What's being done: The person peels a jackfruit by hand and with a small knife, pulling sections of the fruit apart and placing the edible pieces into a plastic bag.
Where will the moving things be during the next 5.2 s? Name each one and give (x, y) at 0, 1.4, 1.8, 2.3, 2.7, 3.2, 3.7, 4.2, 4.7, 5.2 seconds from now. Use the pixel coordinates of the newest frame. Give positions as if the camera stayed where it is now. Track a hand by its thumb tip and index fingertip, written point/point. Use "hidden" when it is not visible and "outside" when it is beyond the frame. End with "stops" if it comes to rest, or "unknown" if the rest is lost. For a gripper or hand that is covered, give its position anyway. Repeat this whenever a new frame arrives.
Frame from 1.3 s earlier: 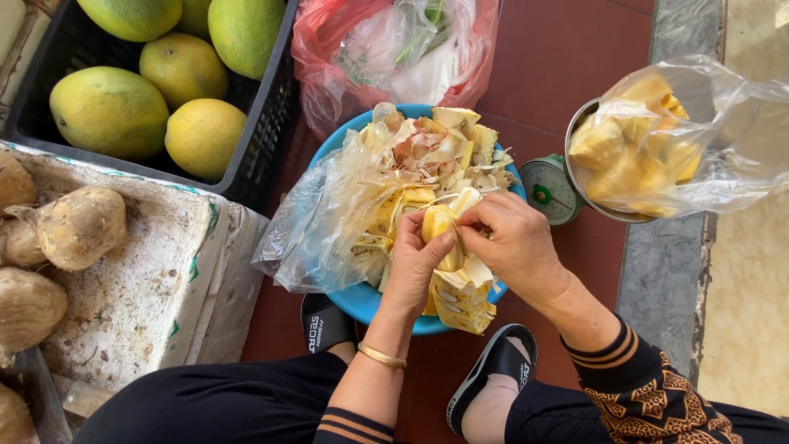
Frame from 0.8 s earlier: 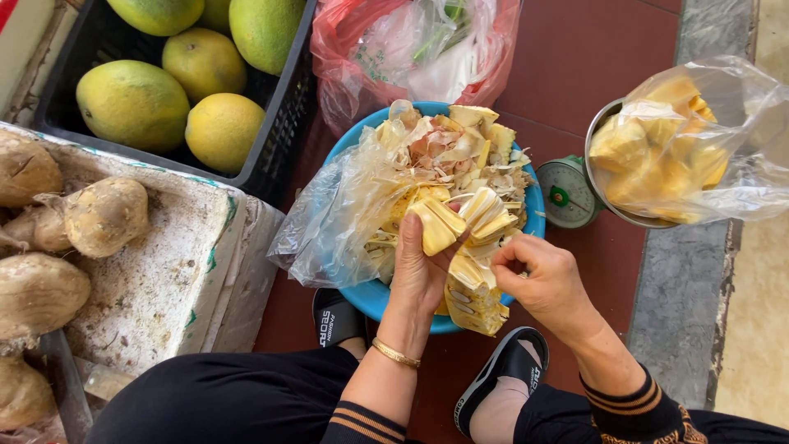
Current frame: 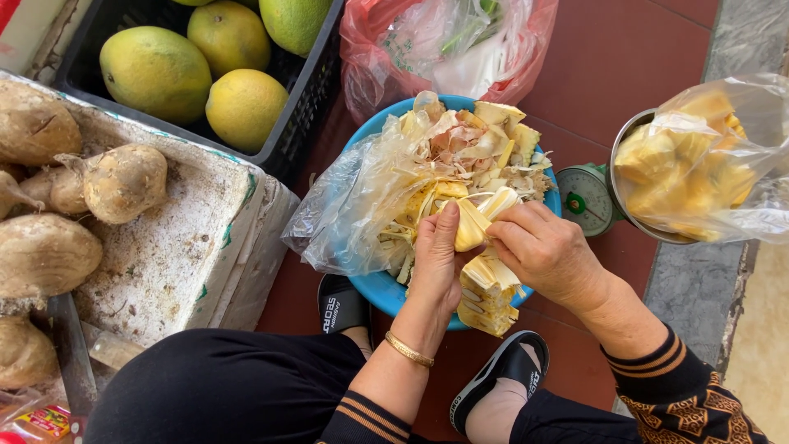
yellow jackfruit pod cluster: (469, 226) (472, 225) (458, 226) (471, 245) (482, 256) (490, 262) (482, 254) (486, 267) (473, 251) (482, 263)
left hand: (450, 200)/(451, 213) (464, 215)/(463, 208) (427, 209)/(476, 200) (430, 233)/(494, 201) (439, 236)/(492, 222) (463, 230)/(509, 231) (451, 226)/(502, 230) (463, 233)/(505, 234) (447, 226)/(494, 226) (461, 229)/(503, 229)
right hand: (492, 231)/(494, 234) (552, 173)/(553, 171) (517, 183)/(517, 185) (499, 289)/(546, 200) (526, 275)/(531, 266) (523, 228)/(522, 239) (520, 220)/(514, 218) (512, 216)/(509, 213) (500, 253)/(504, 249) (521, 213)/(526, 224)

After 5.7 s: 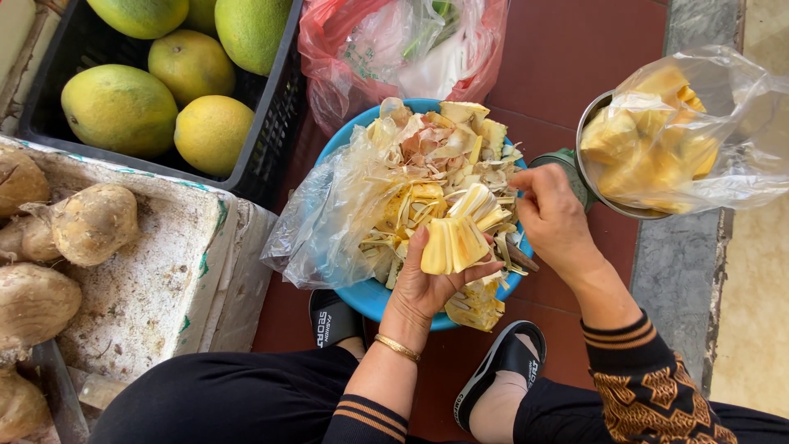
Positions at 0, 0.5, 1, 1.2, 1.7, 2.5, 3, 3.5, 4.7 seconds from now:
yellow jackfruit pod cluster: (452, 245) (456, 250) (455, 246) (455, 246) (456, 247) (452, 228) (522, 216) outside hidden
left hand: (419, 223)/(473, 225) (425, 226)/(470, 217) (431, 225)/(466, 215) (427, 220)/(469, 218) (426, 219)/(474, 224) (435, 217)/(441, 209) (436, 218)/(429, 177) (450, 214)/(424, 178) (398, 226)/(384, 209)
right hand: (516, 197)/(512, 191) (486, 249)/(489, 246) (487, 238)/(493, 247) (492, 234)/(496, 243) (487, 229)/(487, 232) (479, 224)/(480, 176) (544, 234)/(524, 182) outside (466, 222)/(489, 170)

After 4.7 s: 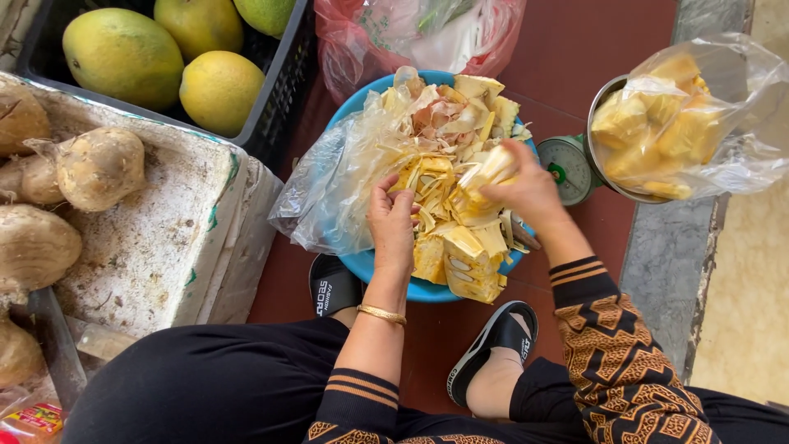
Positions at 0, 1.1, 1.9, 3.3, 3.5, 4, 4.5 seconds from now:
jackfruit piece with white fibers: (488, 176) (477, 191) (473, 187) (479, 188) (477, 191) (470, 205) (483, 210)
left hand: (408, 193)/(394, 176) (471, 205)/(461, 163) (473, 213)/(454, 159) (467, 191)/(462, 183) (468, 193)/(464, 188) (430, 190)/(470, 181) (467, 195)/(481, 193)
right hand: (475, 194)/(501, 143) (485, 211)/(495, 202) (480, 204)/(486, 199) (486, 195)/(488, 199) (483, 197)/(493, 204) (515, 182)/(513, 168) (500, 204)/(499, 205)

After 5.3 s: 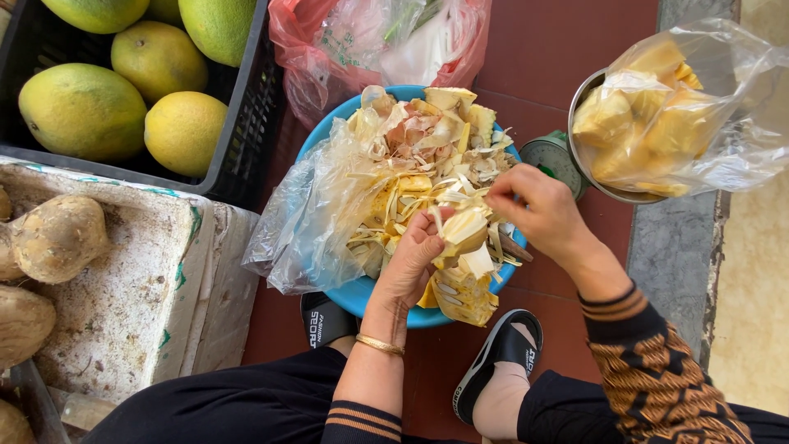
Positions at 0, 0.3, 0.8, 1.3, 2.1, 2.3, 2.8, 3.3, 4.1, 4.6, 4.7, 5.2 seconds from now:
jackfruit piece with white fibers: (462, 231) (456, 237) (455, 243) (466, 245) (448, 218) (445, 216) (442, 217) (447, 218) (442, 214) (439, 215) (440, 215) (462, 230)
left hand: (444, 239)/(448, 206) (448, 235)/(457, 219) (452, 233)/(464, 225) (456, 265)/(456, 197) (440, 235)/(436, 186) (457, 244)/(433, 191) (479, 241)/(435, 194) (479, 246)/(437, 195) (475, 248)/(433, 193) (474, 240)/(420, 191) (473, 238)/(421, 192) (484, 267)/(456, 204)
right hand: (484, 200)/(492, 192) (467, 238)/(467, 240) (467, 242)/(464, 246) (496, 187)/(498, 169) (473, 227)/(468, 192) (475, 212)/(461, 210) (465, 228)/(467, 221) (477, 220)/(473, 211) (465, 227)/(461, 224) (463, 230)/(464, 225) (467, 228)/(466, 225) (496, 199)/(495, 197)

